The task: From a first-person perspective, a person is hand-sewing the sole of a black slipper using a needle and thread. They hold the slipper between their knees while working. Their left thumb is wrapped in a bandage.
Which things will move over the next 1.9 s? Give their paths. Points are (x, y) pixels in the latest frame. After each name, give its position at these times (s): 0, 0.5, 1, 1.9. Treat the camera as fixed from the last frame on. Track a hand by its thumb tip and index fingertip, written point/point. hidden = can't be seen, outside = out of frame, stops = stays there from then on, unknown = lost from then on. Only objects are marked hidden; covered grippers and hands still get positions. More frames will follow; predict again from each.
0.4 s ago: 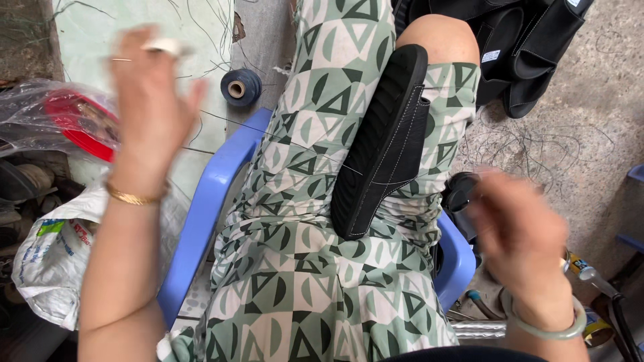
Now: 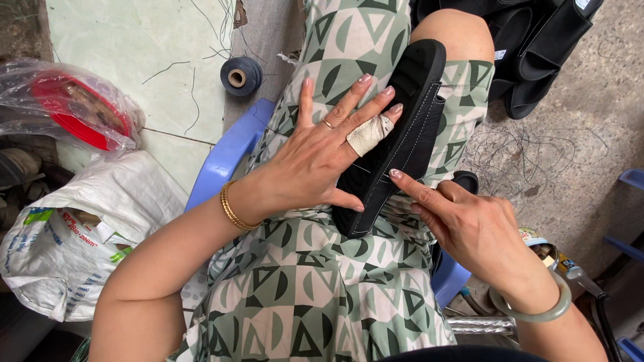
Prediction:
sewing awl needle: (452, 196) (422, 190) (435, 193) (459, 198)
thin sewing thread: (362, 169) (363, 169) (364, 169) (376, 179)
left hand: (359, 222)/(399, 117) (358, 218)/(398, 118) (368, 213)/(405, 119) (342, 184)/(347, 147)
right hand: (419, 214)/(399, 175) (417, 208)/(395, 175) (397, 199)/(400, 174) (466, 227)/(459, 172)

